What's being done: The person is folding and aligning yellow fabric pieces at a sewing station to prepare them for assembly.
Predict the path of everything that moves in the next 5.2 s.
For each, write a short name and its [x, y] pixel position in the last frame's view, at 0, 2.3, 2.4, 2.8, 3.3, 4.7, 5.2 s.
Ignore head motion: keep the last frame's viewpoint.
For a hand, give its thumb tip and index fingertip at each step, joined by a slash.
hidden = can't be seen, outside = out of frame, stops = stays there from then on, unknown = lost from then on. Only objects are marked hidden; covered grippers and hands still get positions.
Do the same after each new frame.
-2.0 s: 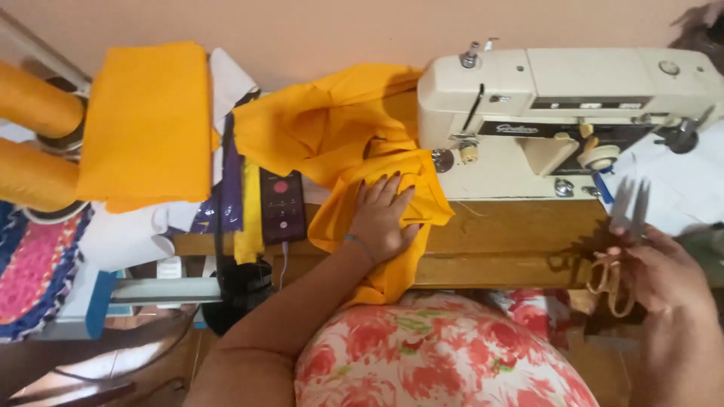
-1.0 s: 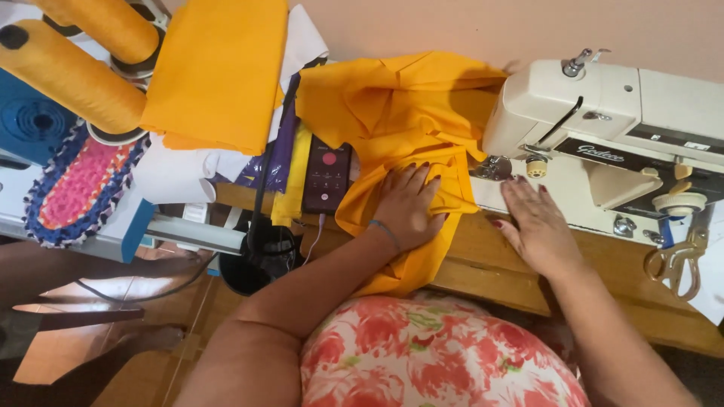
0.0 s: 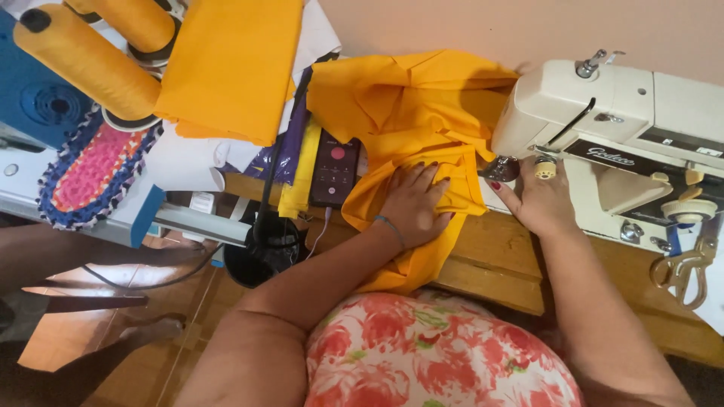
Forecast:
loose yellow fabric piece: [413, 154] [483, 373] [484, 319] [453, 320] [497, 321] [447, 310] [440, 256]
left hand: [449, 213]/[447, 181] [387, 322]/[396, 305] [416, 271]/[414, 264] [480, 287]/[480, 281] [440, 402]/[438, 301] [368, 341]/[393, 332] [294, 236]/[328, 210]

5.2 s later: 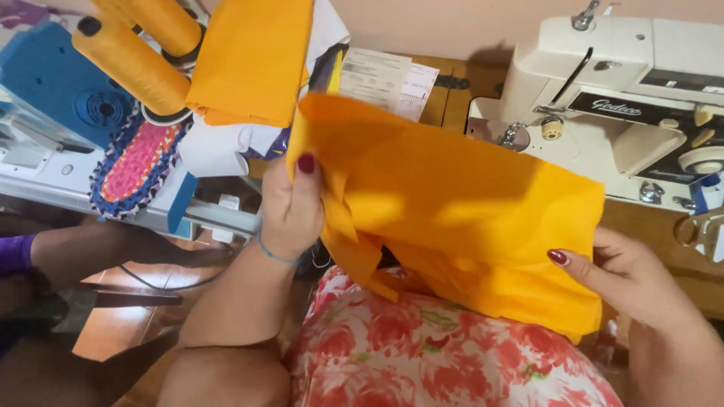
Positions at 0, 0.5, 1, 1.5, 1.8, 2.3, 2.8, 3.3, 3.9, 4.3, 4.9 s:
loose yellow fabric piece: [452, 215] [470, 238] [461, 250] [448, 246] [451, 246] [451, 245] [462, 248] [459, 248] [460, 245] [472, 244] [464, 242]
left hand: [312, 162]/[342, 153] [448, 201]/[455, 141] [515, 208]/[485, 209] [483, 197]/[488, 199] [486, 209]/[493, 199] [477, 183]/[463, 200] [487, 191]/[485, 202] [481, 193]/[482, 198] stops
right hand: [558, 263]/[543, 246] [528, 222]/[533, 215] [532, 226]/[536, 220] [508, 223]/[499, 208] [504, 228]/[496, 210] [522, 244]/[515, 231] [511, 221]/[504, 213] [497, 223]/[504, 222] [510, 227]/[518, 212] [566, 403]/[532, 396] [522, 227]/[528, 215]

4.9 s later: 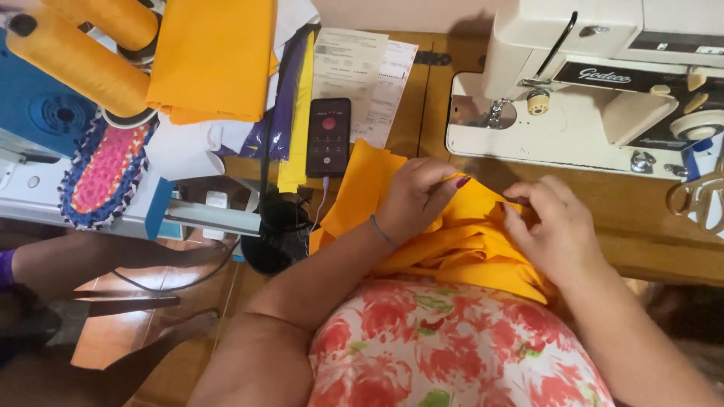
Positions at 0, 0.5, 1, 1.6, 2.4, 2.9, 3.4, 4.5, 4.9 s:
loose yellow fabric piece: [447, 232] [442, 236] [442, 236] [440, 237] [435, 233] [453, 208] [458, 198] [431, 189] [427, 187]
left hand: [460, 181]/[456, 187] [450, 169]/[445, 182] [455, 173]/[456, 182] [460, 179]/[463, 179] [453, 171]/[454, 174] [503, 130]/[497, 133] [498, 138]/[490, 119] [490, 148]/[493, 132] [488, 157]/[500, 125]
right hand: [506, 211]/[511, 199] [497, 212]/[497, 201] [488, 204]/[503, 197] [484, 209]/[494, 200] [476, 204]/[481, 199] [503, 170]/[511, 162] [506, 167]/[501, 152] [488, 162]/[495, 134] [486, 158]/[496, 134]

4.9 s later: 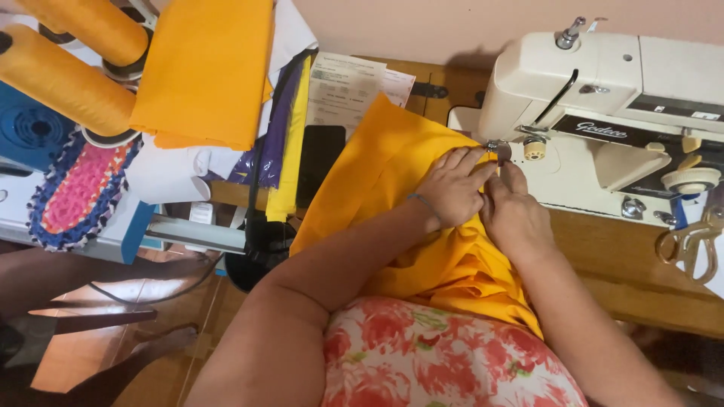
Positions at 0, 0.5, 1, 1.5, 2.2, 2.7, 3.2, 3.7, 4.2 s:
right hand: [482, 197]/[492, 172] [498, 210]/[504, 181] [498, 207]/[496, 183] [495, 204]/[495, 180] [543, 145]/[542, 144] [527, 151]/[529, 152] [516, 148]/[521, 149] [516, 157]/[527, 159] [497, 200]/[496, 176]

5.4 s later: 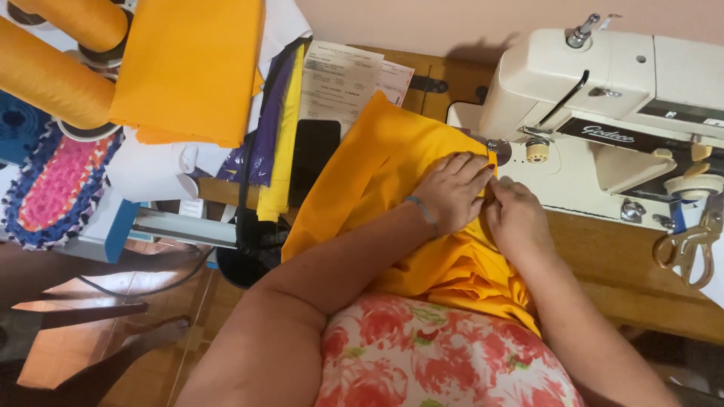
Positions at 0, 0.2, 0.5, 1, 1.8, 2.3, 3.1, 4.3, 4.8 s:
right hand: [490, 203]/[488, 180] [492, 202]/[490, 179] [492, 203]/[488, 180] [496, 213]/[496, 185] [491, 220]/[492, 190] [515, 152]/[519, 155] [514, 152]/[515, 150] unknown

